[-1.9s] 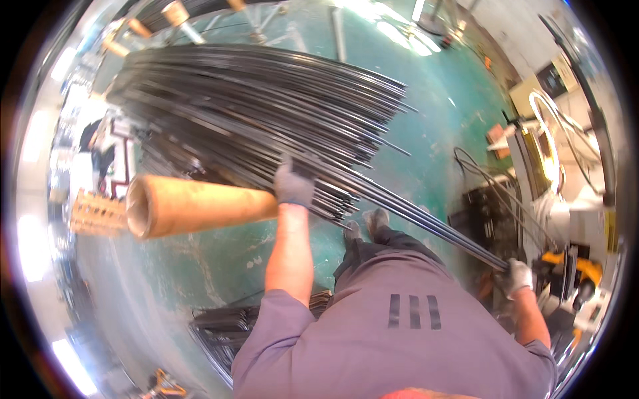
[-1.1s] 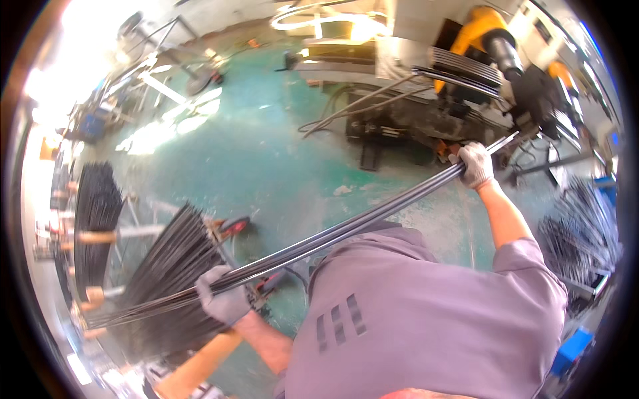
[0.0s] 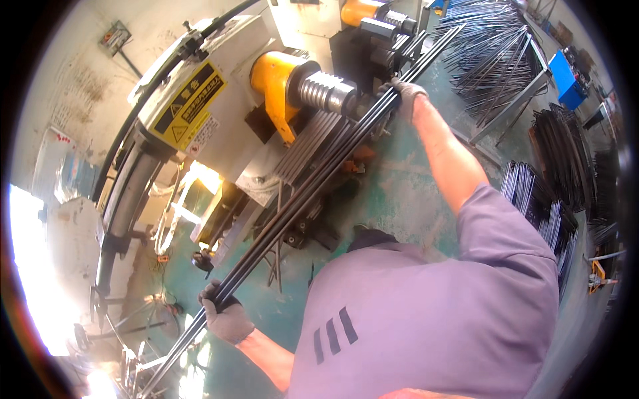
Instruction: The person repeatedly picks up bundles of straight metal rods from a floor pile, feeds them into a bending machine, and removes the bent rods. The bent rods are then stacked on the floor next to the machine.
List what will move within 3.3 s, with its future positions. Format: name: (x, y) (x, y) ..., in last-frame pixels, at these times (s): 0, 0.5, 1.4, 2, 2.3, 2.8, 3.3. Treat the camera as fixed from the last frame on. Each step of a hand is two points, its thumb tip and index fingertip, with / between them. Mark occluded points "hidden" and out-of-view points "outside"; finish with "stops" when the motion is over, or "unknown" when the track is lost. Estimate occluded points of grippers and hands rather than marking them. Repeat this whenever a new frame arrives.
bundle of dark metal rods: (315, 183) (320, 147) (340, 121) (334, 115) (333, 118) (340, 116) (339, 122)
left hand: (202, 299)/(202, 293) (236, 241)/(244, 229) (217, 255)/(224, 241) (221, 243)/(226, 233) (217, 254)/(224, 246) (218, 254)/(224, 242) (237, 231)/(242, 218)
right hand: (393, 78)/(389, 83) (356, 74)/(355, 88) (361, 71)/(362, 79) (357, 68)/(356, 76) (352, 77)/(353, 81) (362, 74)/(363, 81) (350, 83)/(350, 90)

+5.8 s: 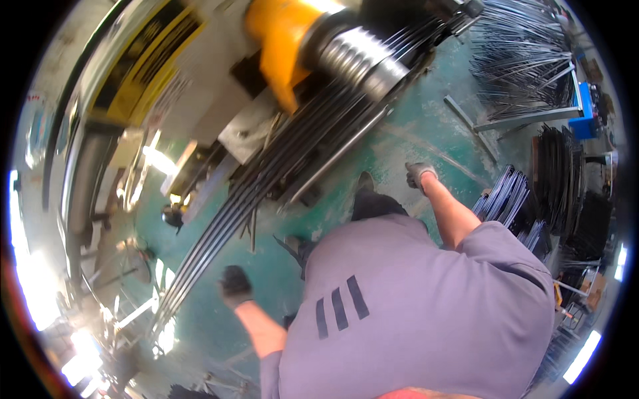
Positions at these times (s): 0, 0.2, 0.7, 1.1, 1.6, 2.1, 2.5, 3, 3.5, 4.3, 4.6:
bundle of dark metal rods: (344, 92) (344, 92) (344, 92) (344, 92) (344, 92) (318, 55) (315, 54) (309, 52) (334, 49) (325, 66) (328, 71)
left hand: (237, 273)/(232, 268) (296, 238)/(293, 233) (270, 218)/(268, 215) (312, 210)/(310, 207) (291, 205)/(289, 205) (297, 150)/(287, 151) (344, 96)/(334, 98) (335, 39)/(323, 44) unknown
right hand: (406, 163)/(405, 169) (402, 154)/(404, 159) (411, 150)/(416, 156) (402, 102)/(405, 107) (422, 136)/(422, 138) (418, 28)/(400, 33) (420, 25)/(414, 28) (411, 5)/(403, 9) (423, 10)/(411, 15) (388, 16)/(382, 18) (384, 19)/(380, 23)

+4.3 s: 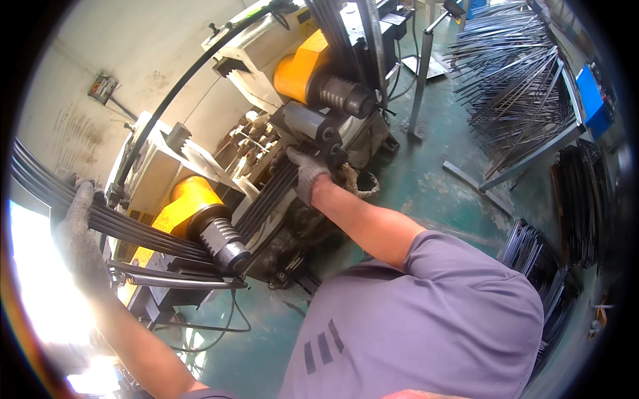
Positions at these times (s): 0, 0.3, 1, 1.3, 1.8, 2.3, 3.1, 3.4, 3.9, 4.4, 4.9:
bundle of dark metal rods: (272, 195) (272, 196) (270, 193) (270, 195) (267, 198) (271, 190) (365, 316) (397, 314) (469, 305) (520, 272) (507, 272)
left hand: (82, 187)/(80, 174) (50, 180)/(53, 164) (43, 201)/(47, 180) (72, 210)/(77, 203) (81, 217)/(78, 209) (74, 221)/(82, 224) outside outside (532, 332)/(535, 330) (565, 249)/(567, 248) (541, 248)/(542, 249)
right hand: (290, 148)/(286, 152) (291, 150)/(289, 155) (294, 148)/(290, 154) (303, 150)/(298, 158) (302, 163)/(301, 157) (300, 167)/(300, 157) (358, 209)/(355, 202) (281, 239)/(291, 242) (397, 345)/(405, 333) (480, 303)/(480, 295) (477, 293)/(469, 289)

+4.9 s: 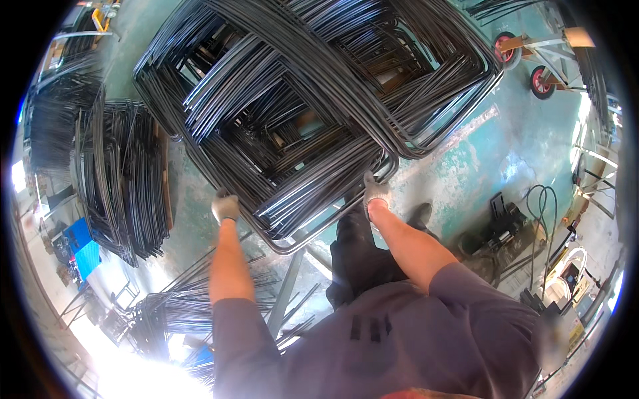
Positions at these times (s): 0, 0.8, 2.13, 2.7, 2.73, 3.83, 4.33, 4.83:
bundle of dark metal rods: hidden hidden hidden hidden (586, 65) (585, 230) (567, 291) (537, 320)
left hand: (230, 197)/(224, 189) (493, 116)/(491, 112) (573, 73)/(572, 74) (584, 74)/(583, 79) (584, 72)/(583, 79) unknown
right hand: (366, 173)/(371, 177) (553, 140)/(554, 142) (579, 91)/(578, 95) (591, 135)/(585, 147) (590, 149)/(585, 159) (522, 281)/(517, 277) (491, 349)/(494, 342) (495, 354)/(495, 348)

